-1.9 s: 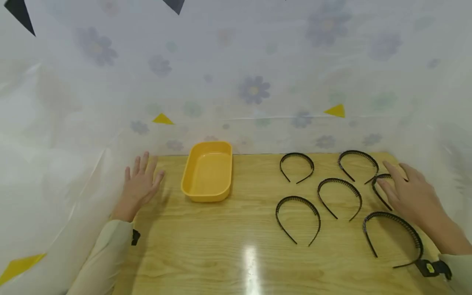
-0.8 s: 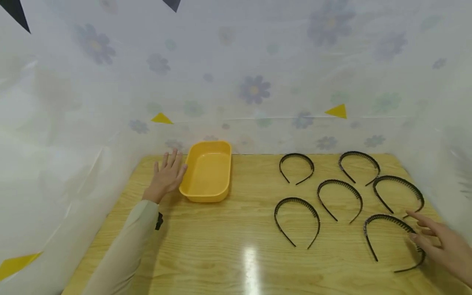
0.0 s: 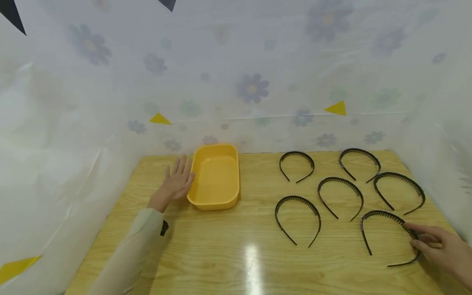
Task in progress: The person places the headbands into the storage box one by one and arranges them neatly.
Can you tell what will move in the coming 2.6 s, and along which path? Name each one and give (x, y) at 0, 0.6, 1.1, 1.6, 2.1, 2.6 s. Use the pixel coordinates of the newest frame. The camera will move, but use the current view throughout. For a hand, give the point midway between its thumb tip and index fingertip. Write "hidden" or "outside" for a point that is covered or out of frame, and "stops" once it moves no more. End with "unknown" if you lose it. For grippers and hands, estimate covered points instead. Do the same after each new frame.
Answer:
yellow plastic storage box: (215, 176) (232, 187) (246, 193) stops
black toothed headband: (386, 214) (384, 214) (373, 201) (347, 183) (322, 173) (299, 162)
left hand: (194, 166) (209, 175) (223, 179) stops
right hand: (410, 232) (405, 229) (398, 220) (371, 202) (345, 187) (322, 174)

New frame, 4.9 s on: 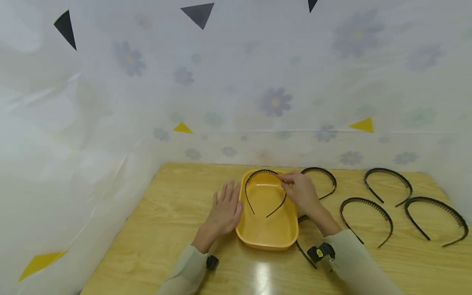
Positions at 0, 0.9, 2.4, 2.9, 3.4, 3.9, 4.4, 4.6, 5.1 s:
black toothed headband: (265, 171) (263, 183) (266, 189) stops
right hand: (282, 180) (277, 189) (278, 190) (297, 193) (323, 201) (355, 199) (376, 202) (380, 206) (380, 212)

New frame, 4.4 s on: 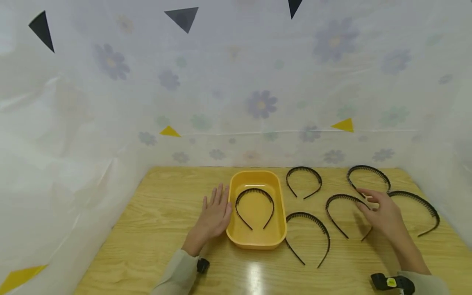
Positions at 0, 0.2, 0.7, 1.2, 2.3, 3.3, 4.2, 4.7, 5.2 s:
black toothed headband: (347, 196) (347, 196) (348, 196) (348, 195) (343, 185) (322, 181) (291, 173) (274, 170) (261, 174)
right hand: (359, 198) (362, 201) (363, 207) (366, 209) (367, 201) (344, 198) (312, 188) (293, 183) (280, 186)

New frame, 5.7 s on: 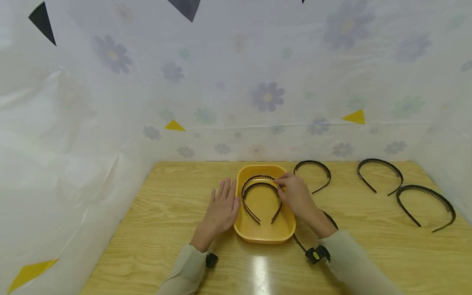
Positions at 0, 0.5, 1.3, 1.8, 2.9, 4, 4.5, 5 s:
black toothed headband: (329, 217) (329, 217) (329, 217) (329, 217) (329, 217) (329, 217) (329, 217) (312, 211)
right hand: (278, 186) (276, 186) (276, 188) (275, 191) (275, 184) (318, 199) (329, 213) (331, 227)

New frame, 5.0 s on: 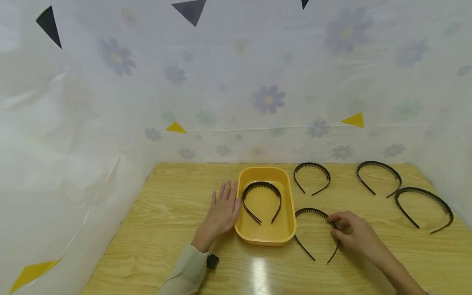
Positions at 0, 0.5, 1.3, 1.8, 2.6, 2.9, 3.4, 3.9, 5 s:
black toothed headband: (313, 211) (315, 208) (320, 193) (318, 180) (302, 169) (296, 166) (286, 165) (276, 165) (262, 172)
right hand: (331, 228) (333, 224) (340, 207) (340, 198) (324, 186) (318, 183) (307, 182) (296, 181) (280, 184)

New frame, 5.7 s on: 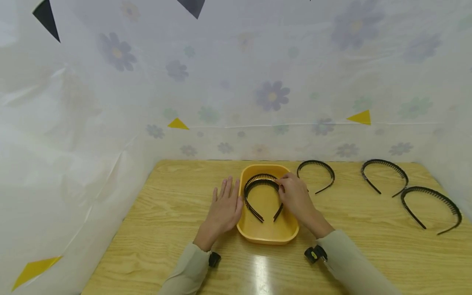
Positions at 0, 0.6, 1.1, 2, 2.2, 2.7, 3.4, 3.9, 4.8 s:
right hand: (280, 184) (279, 185) (279, 185) (280, 187) (279, 187) (276, 188) (283, 185) (295, 179) (328, 172)

